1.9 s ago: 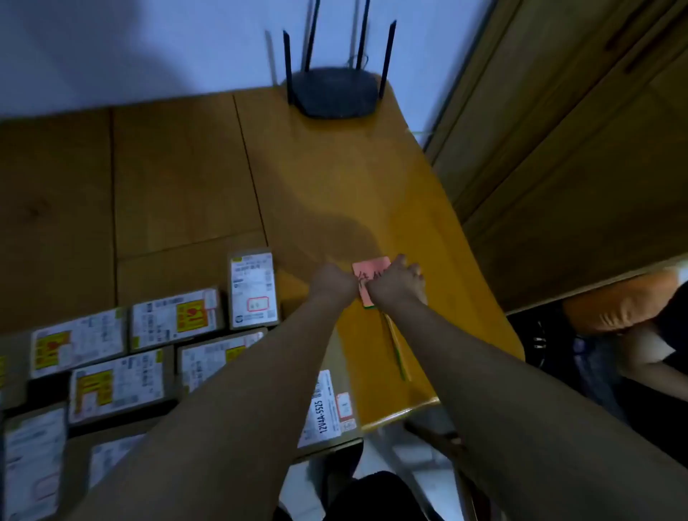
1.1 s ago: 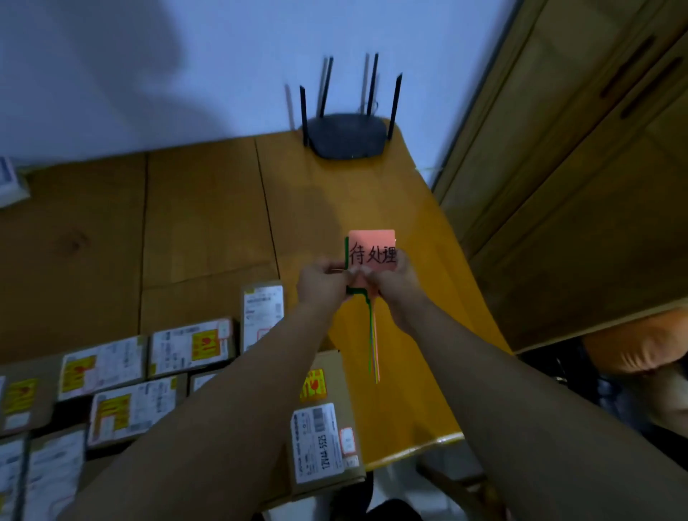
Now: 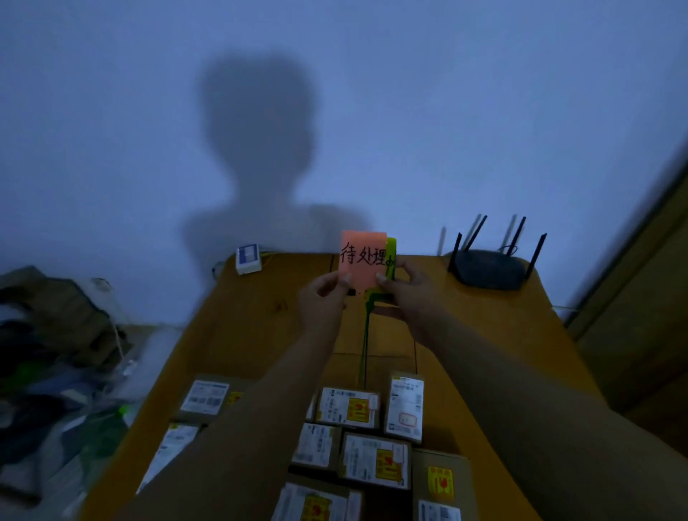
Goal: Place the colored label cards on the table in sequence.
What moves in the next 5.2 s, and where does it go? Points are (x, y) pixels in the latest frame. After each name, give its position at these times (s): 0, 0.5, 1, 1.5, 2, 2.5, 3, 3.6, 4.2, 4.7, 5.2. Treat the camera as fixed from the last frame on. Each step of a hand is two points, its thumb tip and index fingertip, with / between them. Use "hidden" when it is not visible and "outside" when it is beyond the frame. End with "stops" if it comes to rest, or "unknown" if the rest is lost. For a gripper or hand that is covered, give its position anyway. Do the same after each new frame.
pink label card: (362, 259) (258, 272) (240, 305) (246, 309) (223, 301) stops
yellow label card: (390, 258) (274, 281) (269, 320) (272, 321) (280, 314) (304, 303) (313, 306) (310, 310) stops
green label card: (377, 297) (278, 296) (270, 330) (273, 330) (283, 325) (312, 307) (345, 317) (351, 314) (393, 306) (398, 315) (396, 317)
purple label card: hidden hidden hidden hidden hidden hidden hidden hidden (412, 307) (446, 325) (451, 326)
left hand: (348, 279)/(346, 274) (229, 284)/(232, 281) (218, 308)/(219, 305) (234, 322)/(239, 312) (228, 308)/(232, 303) (281, 312)/(281, 312) (295, 315)/(295, 313) (302, 312)/(304, 314) (383, 315)/(378, 314) (390, 320)/(385, 320) (392, 321)/(384, 318)
right hand: (375, 277)/(378, 272) (261, 285)/(268, 283) (258, 324)/(264, 319) (260, 323)/(266, 319) (269, 316)/(278, 312) (297, 304)/(302, 301) (338, 314)/(344, 313) (345, 313)/(350, 311) (404, 308)/(407, 302) (450, 323)/(452, 320) (455, 326)/(457, 322)

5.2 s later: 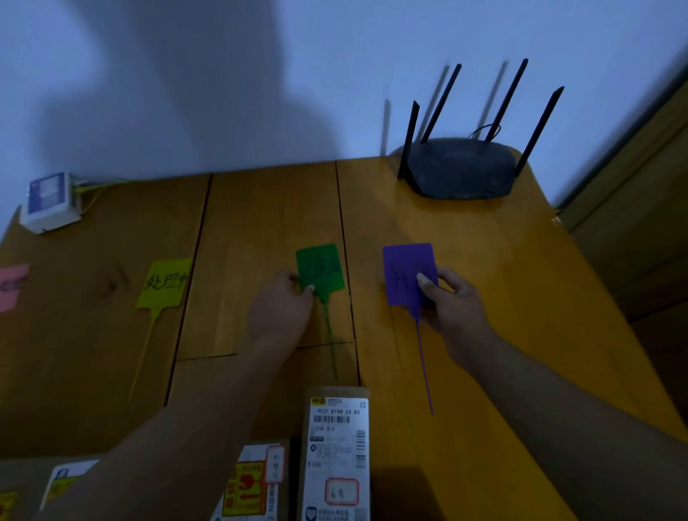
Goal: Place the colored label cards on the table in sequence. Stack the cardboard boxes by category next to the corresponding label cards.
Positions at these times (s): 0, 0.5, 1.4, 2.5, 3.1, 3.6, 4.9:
purple label card: (410, 274) (447, 265) (462, 262) stops
small box with white label: (335, 455) (335, 455) (335, 455) (338, 455) (178, 417) outside (541, 329)
left hand: (310, 282)/(297, 276) (429, 282)/(428, 279) (452, 268)/(444, 273) (310, 437)/(279, 473) (60, 439)/(57, 375) outside (522, 334)/(523, 324)
right hand: (417, 276)/(420, 267) (456, 267)/(454, 259) (478, 278)/(489, 271) (323, 439)/(354, 417) (216, 384)/(264, 313) outside/(134, 407) (561, 329)/(554, 312)

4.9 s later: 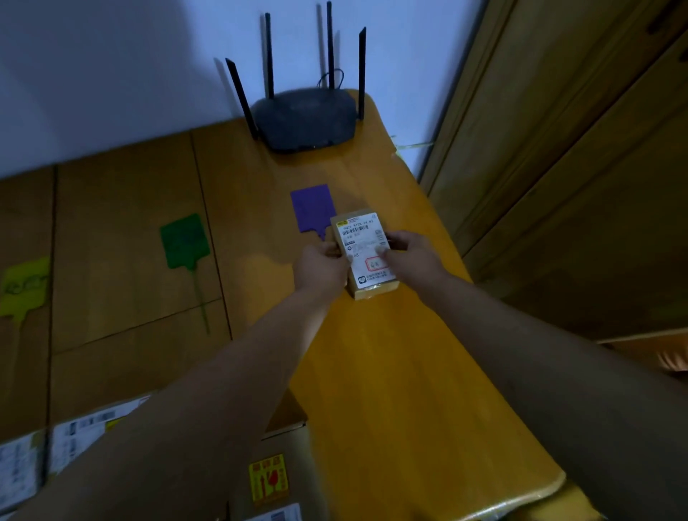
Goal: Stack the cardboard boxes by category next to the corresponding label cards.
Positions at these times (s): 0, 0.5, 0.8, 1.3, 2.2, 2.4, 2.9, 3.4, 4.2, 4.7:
flat 12V4A adapter box: (274, 489) (274, 489) (274, 489) (289, 509) (129, 378) (118, 382) (264, 350) (417, 333) (416, 312) (416, 312)
left hand: (348, 259)/(351, 250) (316, 316)/(314, 299) (242, 428)/(247, 409) outside outside outside (125, 414)/(119, 359) (365, 358)/(364, 341) (302, 342)/(297, 322) (35, 462)/(45, 432)
right hand: (380, 247)/(380, 235) (332, 289)/(335, 282) (246, 408)/(251, 396) (280, 479)/(299, 415) (174, 442)/(225, 366) (159, 446)/(211, 369) (315, 380)/(357, 349) (464, 334)/(478, 322) (395, 305)/(390, 291) (125, 441)/(147, 398)

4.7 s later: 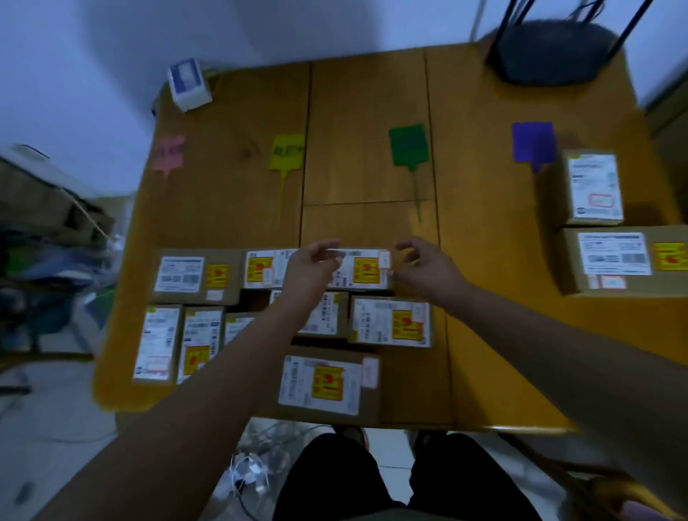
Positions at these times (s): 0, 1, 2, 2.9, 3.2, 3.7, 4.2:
small box with fragile sticker: (358, 270) (368, 210) (334, 192) (298, 190) stops
small box with fragile sticker: (270, 267) (270, 267) (270, 267) (270, 267) (270, 267) (280, 270) (268, 225)
left hand: (338, 260)/(339, 245) (349, 207)/(323, 193) (316, 199)/(312, 186) (281, 192)/(287, 192) (267, 205)/(266, 192) (258, 290)/(264, 243) (247, 238)/(252, 202)
right hand: (386, 270)/(394, 249) (367, 244)/(398, 201) (353, 207)/(359, 203) (309, 194)/(313, 201) (299, 208)/(326, 198) (287, 264)/(314, 240) (259, 192)/(282, 152)

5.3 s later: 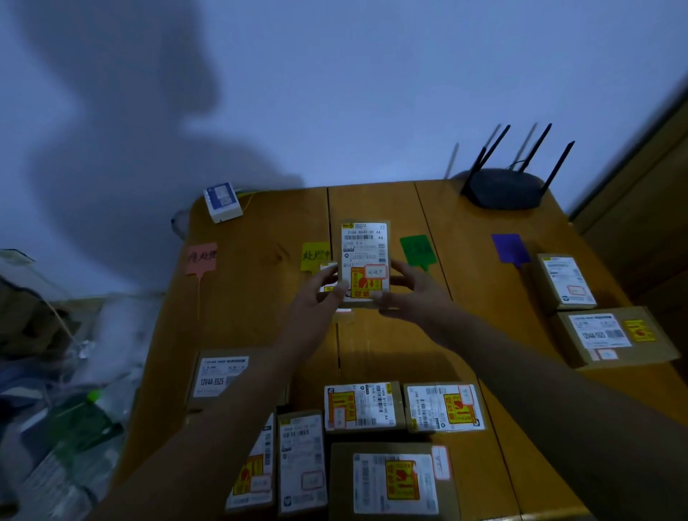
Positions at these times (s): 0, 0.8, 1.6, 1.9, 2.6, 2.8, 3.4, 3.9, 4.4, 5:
small box with fragile sticker: (364, 261) (371, 285) stops
small box with fragile sticker: (443, 407) (443, 407) (442, 409) (446, 393) (443, 270) (444, 266) (449, 278) (477, 320) (472, 294) (458, 283)
small box with fragile sticker: (363, 406) (363, 406) (366, 405) (372, 388) (387, 280) (382, 273) (394, 282) (426, 321) (437, 313) (429, 288)
left hand: (343, 282)/(338, 265) (347, 310)/(342, 290) (372, 410)/(362, 388) (372, 389)/(354, 369) (379, 286)/(369, 271) (375, 274)/(365, 261) (383, 285)/(380, 271) (417, 323)/(409, 308) (426, 318)/(416, 312) (420, 291)/(404, 287)
right hand: (369, 297)/(381, 258) (378, 300)/(380, 294) (444, 427)/(432, 374) (459, 434)/(458, 378) (466, 280)/(459, 258) (464, 279)/(468, 254) (469, 291)/(470, 266) (494, 331)/(497, 308) (489, 296)/(487, 294) (475, 273)/(481, 264)

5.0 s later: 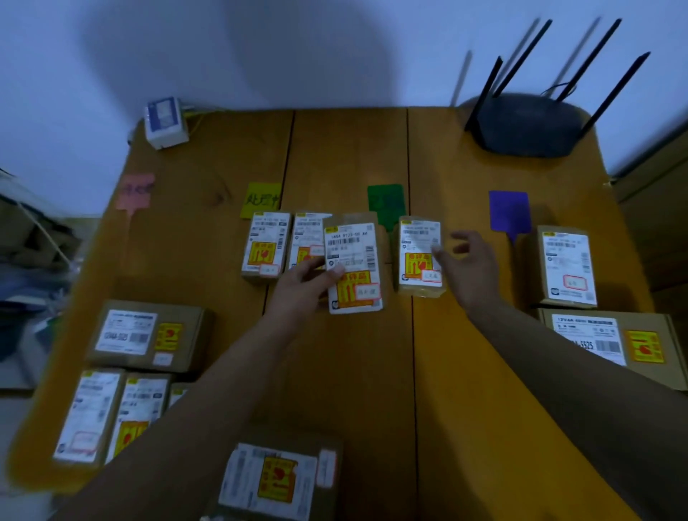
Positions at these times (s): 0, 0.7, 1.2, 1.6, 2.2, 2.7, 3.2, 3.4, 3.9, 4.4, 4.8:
small box with fragile sticker: (353, 265) (274, 263) (131, 249) (128, 230) (118, 229) stops
flat 12V4A adapter box: (147, 335) (147, 335) (147, 335) (147, 335) (147, 335) (137, 323) (58, 273) (64, 277) (162, 318) (254, 327) (278, 314)
left hand: (340, 268)/(332, 257) (250, 269)/(253, 251) (107, 249)/(118, 247) (117, 240)/(125, 230) (102, 273)/(80, 251) (104, 312)/(107, 304) outside outside (79, 312)/(94, 293) (196, 323)/(201, 301) (236, 312)/(240, 297)
right hand: (435, 246)/(449, 234) (303, 256)/(308, 236) (153, 249)/(176, 228) (138, 236)/(153, 226) (158, 279)/(179, 258) (173, 317)/(200, 305) (153, 253)/(163, 214) (169, 257)/(182, 211) (232, 303)/(251, 274) (308, 318)/(318, 308) (324, 314)/(321, 306)

